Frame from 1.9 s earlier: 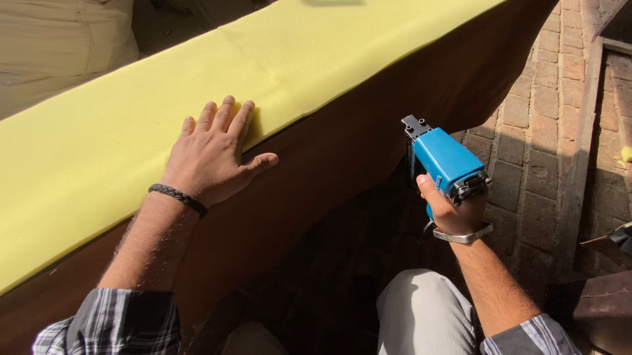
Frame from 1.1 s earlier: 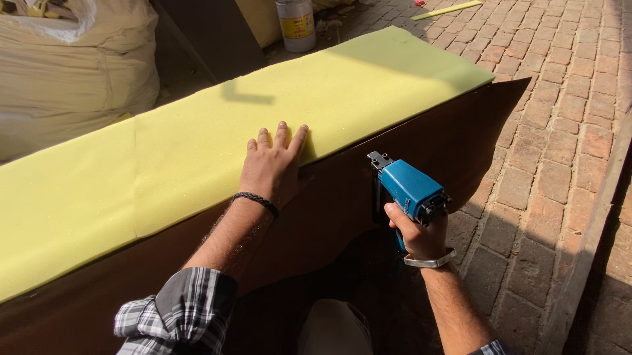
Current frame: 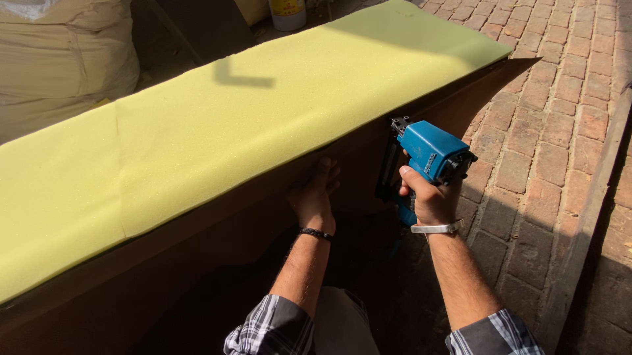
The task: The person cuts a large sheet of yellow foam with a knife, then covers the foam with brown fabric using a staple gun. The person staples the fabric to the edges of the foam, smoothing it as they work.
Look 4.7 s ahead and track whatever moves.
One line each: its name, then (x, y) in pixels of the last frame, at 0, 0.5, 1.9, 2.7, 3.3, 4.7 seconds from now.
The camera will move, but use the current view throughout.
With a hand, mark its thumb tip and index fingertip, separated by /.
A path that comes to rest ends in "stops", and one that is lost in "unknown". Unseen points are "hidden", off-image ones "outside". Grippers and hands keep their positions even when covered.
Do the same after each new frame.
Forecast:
blue pneumatic staple gun: (429, 156) (420, 162) (343, 223) hidden hidden outside
brown fabric sheet: (267, 222) (265, 219) (313, 229) stops
left hand: (326, 164)/(321, 160) (326, 167)/(327, 169) (195, 232)/(164, 166) outside/(407, 352) unknown
right hand: (404, 170)/(410, 155) (402, 179)/(406, 163) (354, 251)/(361, 264) unknown

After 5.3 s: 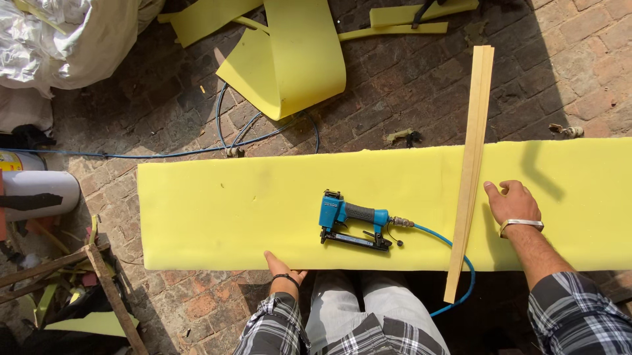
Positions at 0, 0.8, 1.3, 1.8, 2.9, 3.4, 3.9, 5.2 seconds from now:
bunch of tan cardboard strips: (470, 173) (459, 169) (465, 192) (478, 212) (453, 226) (457, 184) stops
wooden frame topped with yellow foam: (425, 207) (423, 217) (394, 207) (402, 183) (402, 163) (378, 133) (342, 68) (309, 37)
brown fabric sheet: (553, 286) (553, 286) (553, 286) (553, 286) hidden (248, 61) (240, 56) (250, 73)
left hand: (270, 248)/(277, 259) (279, 254)/(295, 246) (257, 197)/(276, 189) (292, 118)/(303, 133) (310, 107)/(313, 127) (308, 117)/(322, 122) (269, 52)/(289, 61) (224, 26)/(245, 39)
right hand: (487, 189)/(506, 193) (435, 150)/(455, 160) (451, 174)/(464, 193) (475, 187)/(478, 207) (431, 206)/(457, 204) (307, 125)/(329, 104) (307, 97)/(339, 89) (304, 93)/(342, 93)

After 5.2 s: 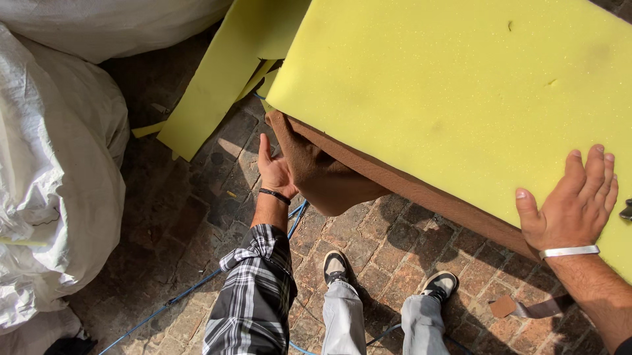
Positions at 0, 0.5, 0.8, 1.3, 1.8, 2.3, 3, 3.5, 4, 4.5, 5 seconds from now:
wooden frame topped with yellow foam: (474, 108) (474, 108) (474, 108) (474, 108) (474, 108) (474, 108) (425, 101) (420, 111) (421, 131) (425, 133) (401, 129)
brown fabric sheet: (346, 177) (353, 194) (363, 172) (341, 161) (323, 141) (279, 133) (294, 147) (353, 195) (370, 154) (296, 130) (296, 130)
left hand: (279, 136)/(308, 133) (313, 119)/(339, 115) (332, 93)/(357, 88) (313, 88)/(336, 84) (319, 80)/(342, 83) (314, 83)/(332, 92) (326, 99)/(332, 92) (334, 92)/(334, 81) (335, 91)/(335, 86) (340, 85)/(340, 78) (311, 127)/(336, 77)
right hand: (519, 192)/(576, 159) (519, 194)/(573, 160) (520, 194)/(574, 162) (519, 191)/(571, 158) (519, 185)/(570, 152) (506, 198)/(558, 183) (290, 120)/(307, 119) (336, 207)/(356, 192) (328, 23)/(385, 3) (310, 147)/(321, 141) (317, 136)/(346, 137)

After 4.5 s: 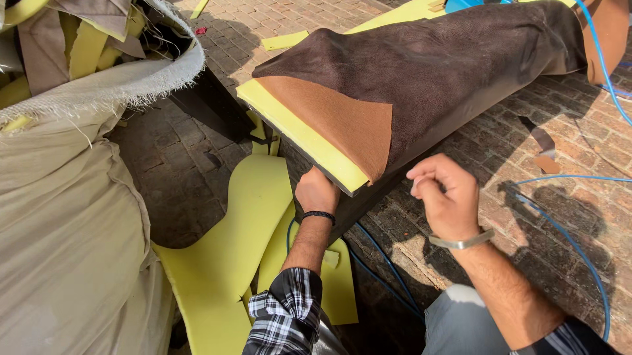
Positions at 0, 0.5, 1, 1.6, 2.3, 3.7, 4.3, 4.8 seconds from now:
wooden frame topped with yellow foam: (405, 113) (399, 123) (373, 170) (391, 163) (351, 156) (350, 144) (351, 111) (376, 105)
brown fabric sheet: (434, 84) (434, 84) (422, 171) (415, 146) (350, 129) (389, 115) (358, 33) (355, 6)
blue air hose: (385, 261) (385, 261) (385, 261) (385, 261) (291, 268) (294, 256) stops
left hand: (336, 170)/(329, 171) (371, 197)/(334, 161) (329, 235)/(315, 217) (383, 160)/(376, 128) (300, 286)/(285, 277) (283, 220)/(270, 209) (301, 66)/(254, 56) (297, 174)/(278, 155)
right hand: (410, 164)/(405, 155) (385, 188)/(395, 161) (392, 195)/(399, 185) (392, 157)/(365, 151) (367, 106)/(352, 118) (385, 130)/(378, 119) (387, 69)/(378, 58) (374, 39)/(374, 26)

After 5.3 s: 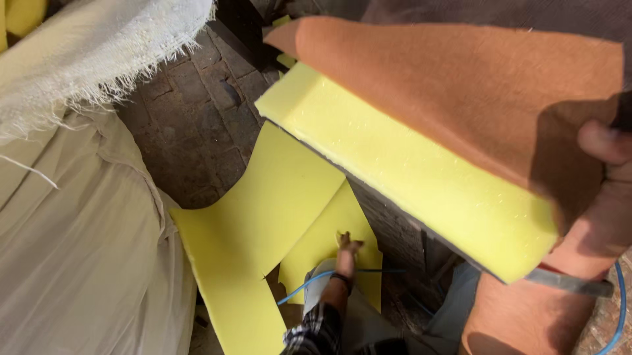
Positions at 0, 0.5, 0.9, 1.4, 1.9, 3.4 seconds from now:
wooden frame topped with yellow foam: (434, 168) (505, 92) (505, 117) (427, 166) (483, 179) (500, 176)
brown fabric sheet: (474, 84) (473, 66) (573, 28) (533, 157) (571, 153) (507, 121)
blue air hose: (316, 278) (429, 344) stops
left hand: (370, 254)/(358, 230) (350, 171)/(358, 172) (303, 94)/(328, 84) (273, 48)/(318, 23) (514, 299)/(529, 236) (453, 176)/(427, 172)
right hand: (552, 129)/(547, 70) (460, 186)/(450, 182) outside (575, 233)/(551, 189) (539, 205)/(508, 185) (572, 227)/(590, 178)

